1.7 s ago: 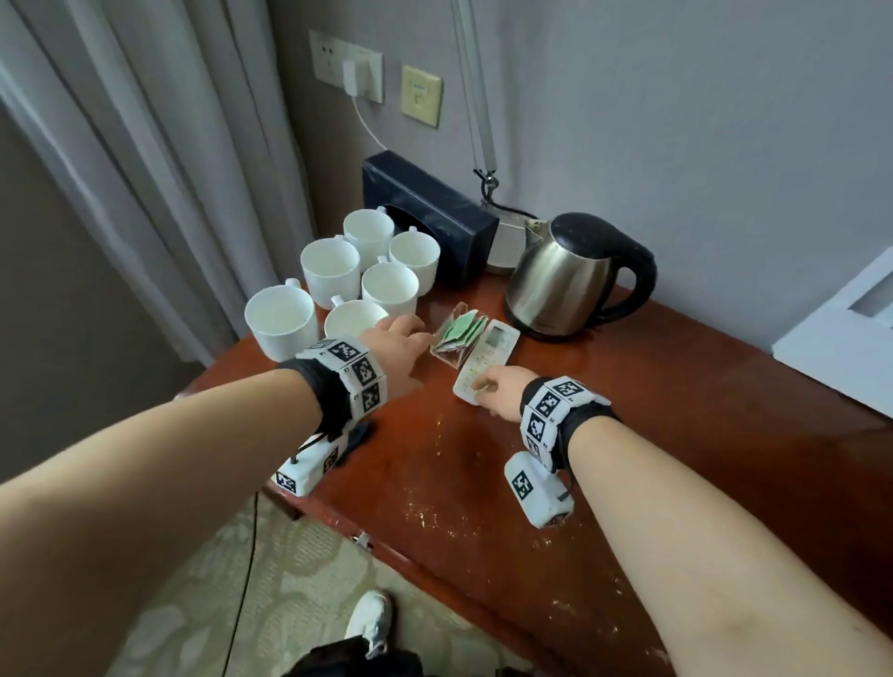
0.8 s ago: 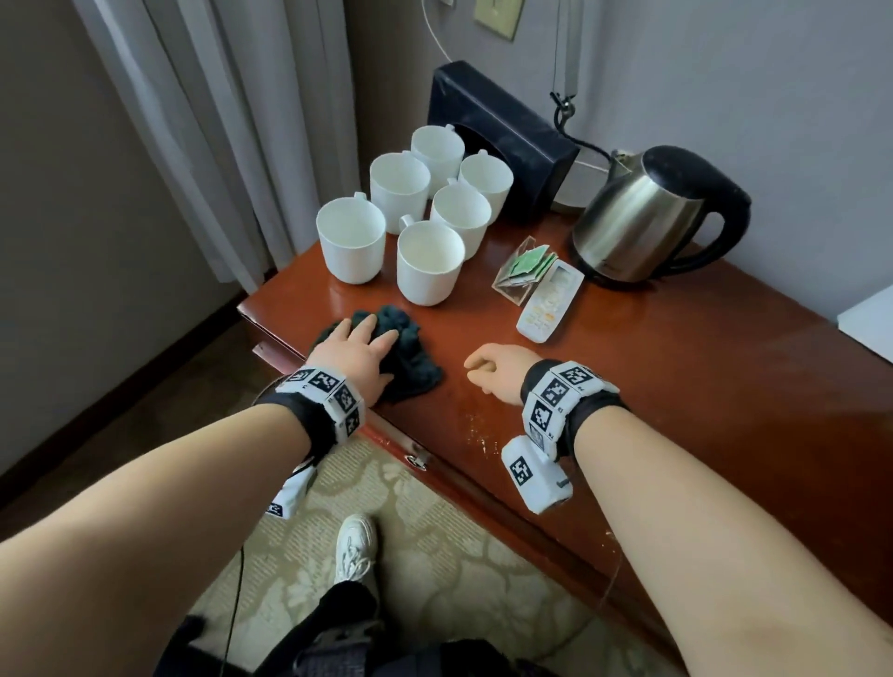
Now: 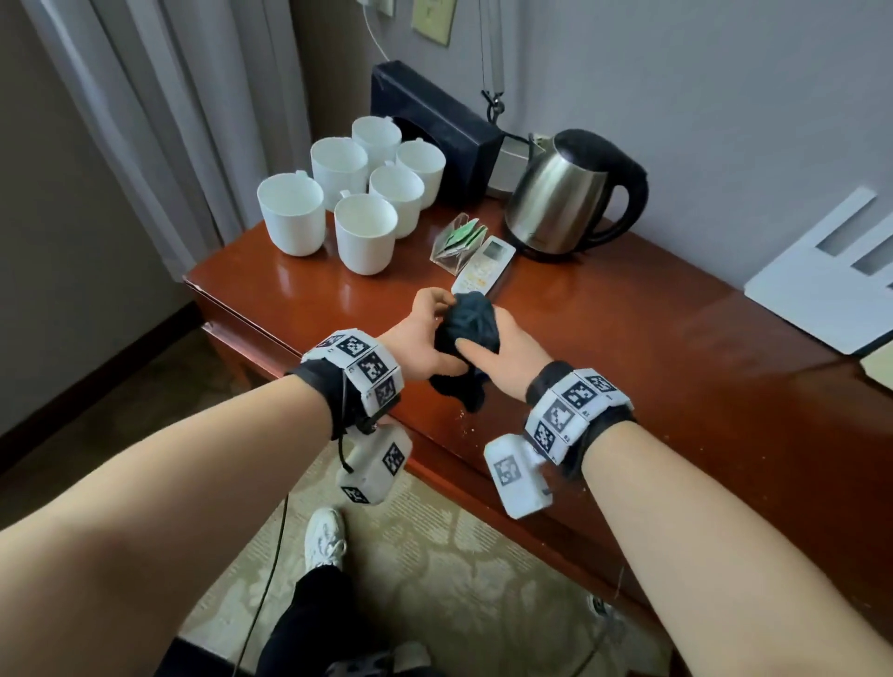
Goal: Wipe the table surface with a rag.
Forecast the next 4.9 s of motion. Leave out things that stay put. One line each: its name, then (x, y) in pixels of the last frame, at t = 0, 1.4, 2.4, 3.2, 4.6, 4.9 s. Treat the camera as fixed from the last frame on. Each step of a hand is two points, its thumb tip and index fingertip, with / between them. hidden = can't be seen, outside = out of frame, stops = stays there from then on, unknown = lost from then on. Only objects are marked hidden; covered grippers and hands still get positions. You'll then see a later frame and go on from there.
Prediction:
dark teal rag: (467, 342) (445, 341) (479, 464) (498, 490) (512, 415) (560, 303)
left hand: (462, 365)/(451, 307) (399, 378)/(376, 323) (402, 377)/(376, 328) (437, 390)/(390, 334) (457, 375)/(417, 316) (492, 381)/(434, 308)
right hand: (460, 338)/(476, 307) (446, 353)/(439, 319) (495, 473)/(466, 455) (532, 497)/(500, 499) (528, 416)/(514, 413) (560, 302)/(566, 282)

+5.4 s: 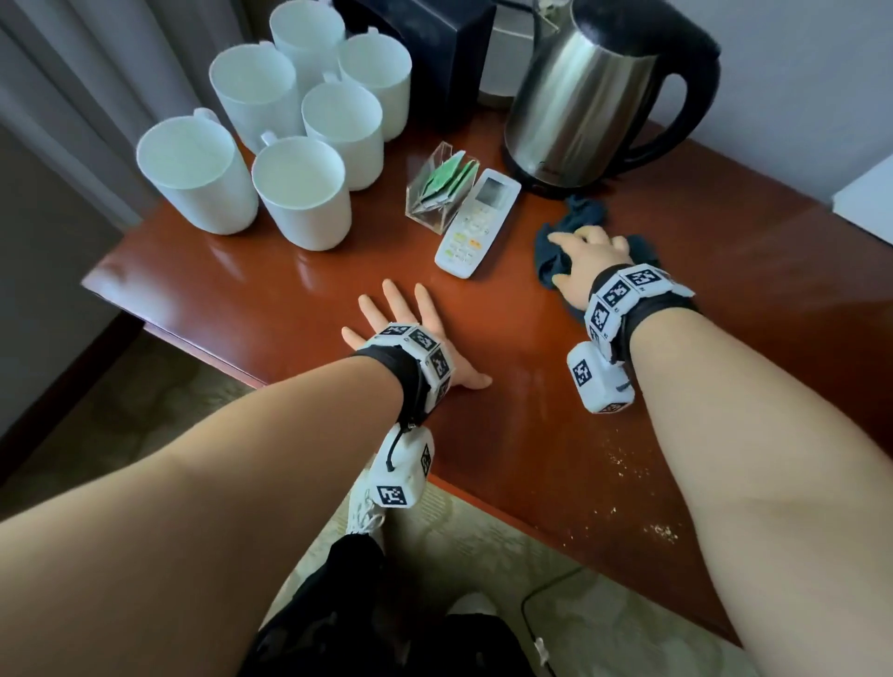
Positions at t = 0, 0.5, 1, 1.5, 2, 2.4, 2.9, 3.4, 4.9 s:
dark teal rag: (572, 246) (564, 361) (636, 329) (627, 410) (577, 452) (660, 505) (632, 477) (690, 496) (810, 646)
left hand: (493, 385)/(416, 286) (514, 415)/(445, 329) (515, 426)/(444, 329) (517, 426)/(445, 328) (512, 425)/(452, 338) (514, 437)/(469, 382) (530, 444)/(479, 387) (533, 446)/(481, 389) (616, 483)/(580, 417)
right hand: (556, 273)/(550, 235) (567, 395)/(546, 350) (638, 347)/(623, 316) (663, 401)/(621, 381) (603, 491)/(558, 475) (723, 494)/(669, 490) (647, 516)/(614, 481) (734, 477)/(699, 444) outside/(829, 667)

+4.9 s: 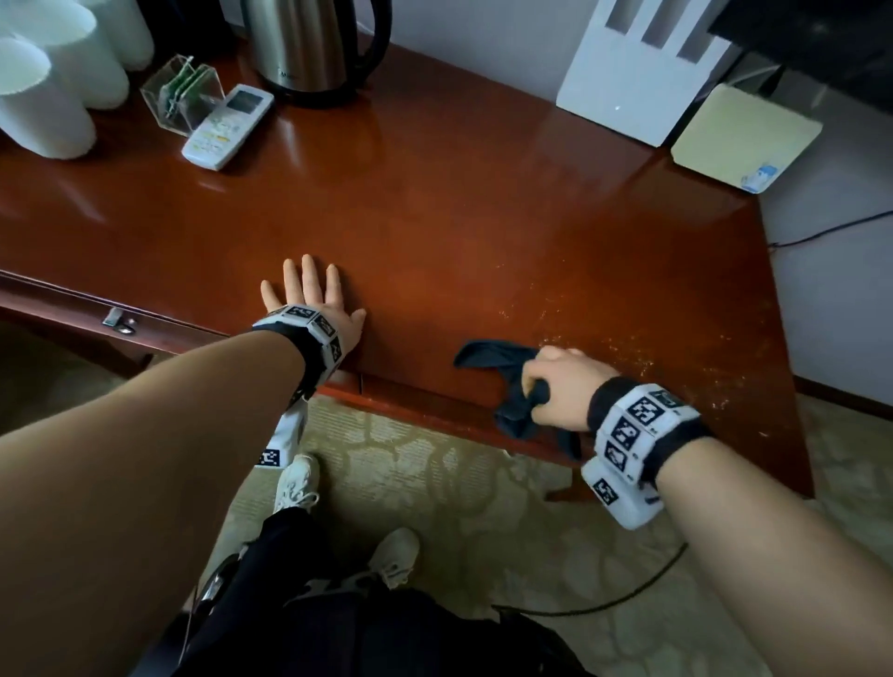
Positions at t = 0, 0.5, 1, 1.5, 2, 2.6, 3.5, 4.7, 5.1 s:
dark teal rag: (512, 385) (477, 324) (601, 381) (547, 370) (549, 370) (526, 376) (831, 366) (757, 327) (605, 343)
left hand: (366, 309)/(333, 265) (416, 324)/(391, 278) (417, 324)/(391, 280) (418, 326)/(391, 280) (418, 324)/(391, 281) (422, 325)/(392, 277) (598, 382)/(557, 336) stops
right hand: (530, 406)/(525, 395) (468, 339)/(475, 299) (610, 361)/(607, 340) (481, 400)/(480, 380) (525, 356)/(527, 330) (494, 376)/(492, 341) (843, 340)/(836, 307) (761, 335)/(758, 304) (629, 373)/(614, 339)

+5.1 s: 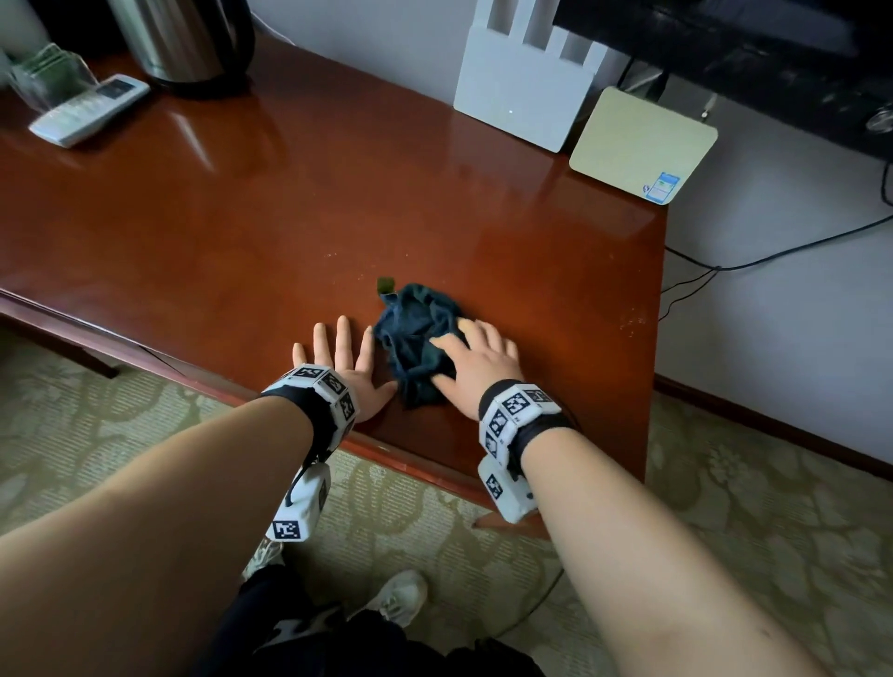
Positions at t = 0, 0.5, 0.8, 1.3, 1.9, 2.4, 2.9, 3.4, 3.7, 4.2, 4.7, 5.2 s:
dark teal rag: (416, 339) (657, 384) (604, 319) (474, 344) (280, 214) (459, 301) (250, 162) (398, 223) (344, 202) (385, 231) (191, 306) (474, 345)
left hand: (398, 379)/(368, 326) (400, 379)/(369, 326) (402, 381)/(370, 327) (305, 345)/(279, 280) (232, 286)/(226, 199) (255, 280)/(238, 198) (254, 280)/(242, 213) (255, 282)/(240, 199) (255, 282)/(241, 199) (209, 274)/(213, 199) (176, 254)/(207, 210) (253, 292)/(250, 238)
right hand: (434, 373)/(433, 337) (663, 396)/(684, 386) (610, 343)/(617, 316) (467, 359)/(473, 332) (242, 255)/(258, 215) (467, 275)/(473, 277) (251, 195)/(257, 172) (398, 241)/(410, 230) (339, 190)/(360, 185) (391, 259)/(404, 251) (220, 326)/(199, 279) (484, 370)/(487, 340)

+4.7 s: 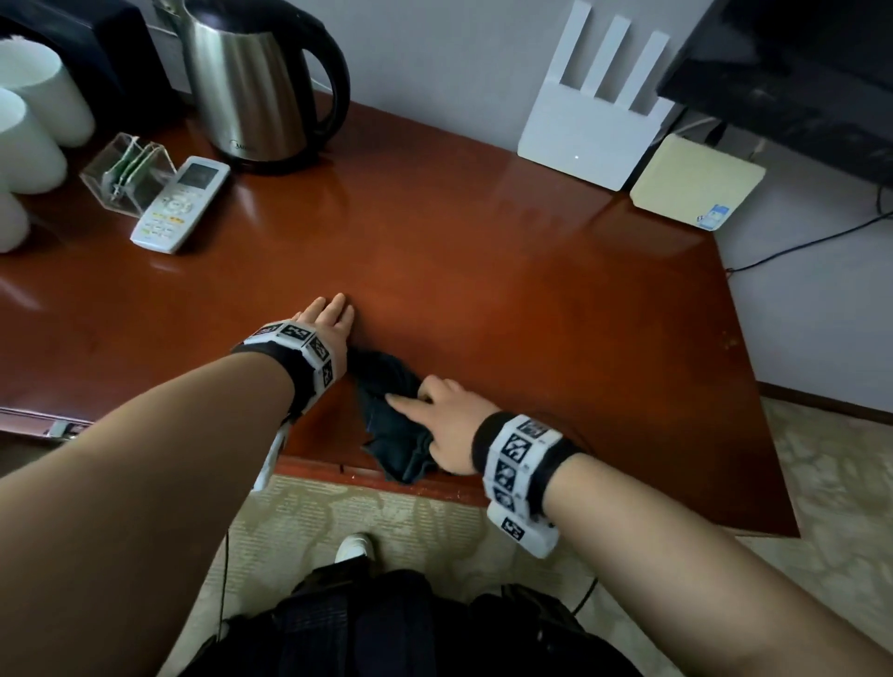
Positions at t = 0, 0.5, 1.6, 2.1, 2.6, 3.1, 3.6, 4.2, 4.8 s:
dark teal rag: (392, 416) (631, 396) (737, 366) (680, 301) (672, 285) (742, 284) (682, 284) (618, 227) (671, 226)
left hand: (337, 357)/(347, 302) (428, 384)/(402, 327) (648, 407)/(617, 348) (673, 382)/(623, 319) (675, 385)/(624, 317) (677, 384)/(626, 317) (642, 346)/(606, 287) (606, 321)/(559, 258) (585, 295)/(550, 244)
right hand: (433, 432)/(387, 384) (654, 420)/(637, 388) (732, 371)/(720, 349) (689, 308)/(678, 271) (682, 294)/(664, 271) (756, 270)/(743, 256) (706, 310)/(676, 276) (643, 237)/(616, 212) (689, 234)/(683, 206)

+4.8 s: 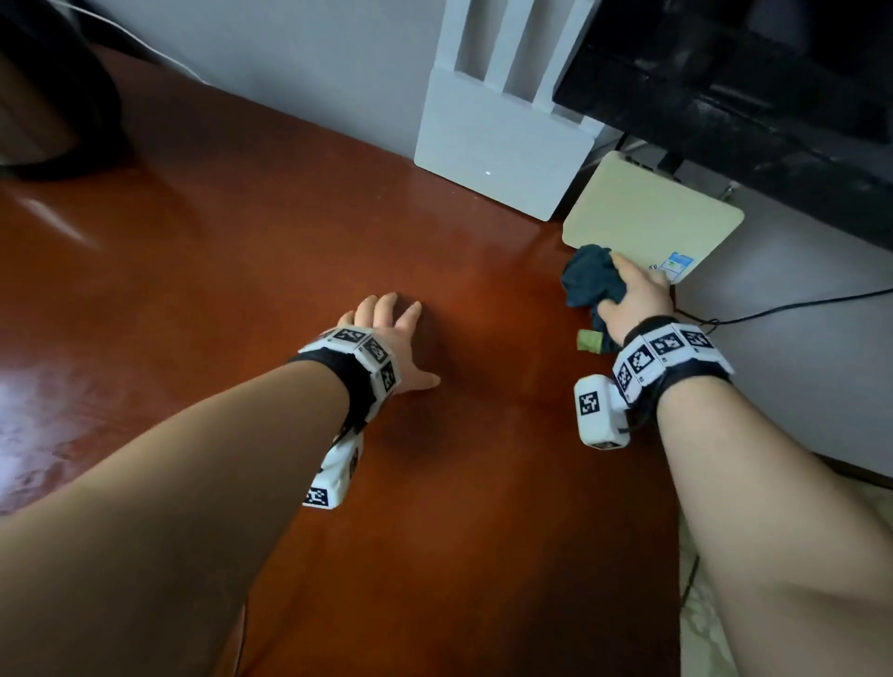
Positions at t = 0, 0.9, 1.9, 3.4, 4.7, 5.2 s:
dark teal rag: (592, 283) (320, 163) (437, 206) (298, 172) outside outside
left hand: (440, 378)/(414, 297) (324, 293)/(282, 212) (324, 296)/(283, 212) (178, 328)/(108, 236) outside/(360, 615) outside/(329, 615)
right hand: (610, 299)/(612, 256) (351, 176)/(330, 137) (443, 223)/(444, 186) (296, 186)/(304, 149) outside/(424, 674) outside/(389, 658)

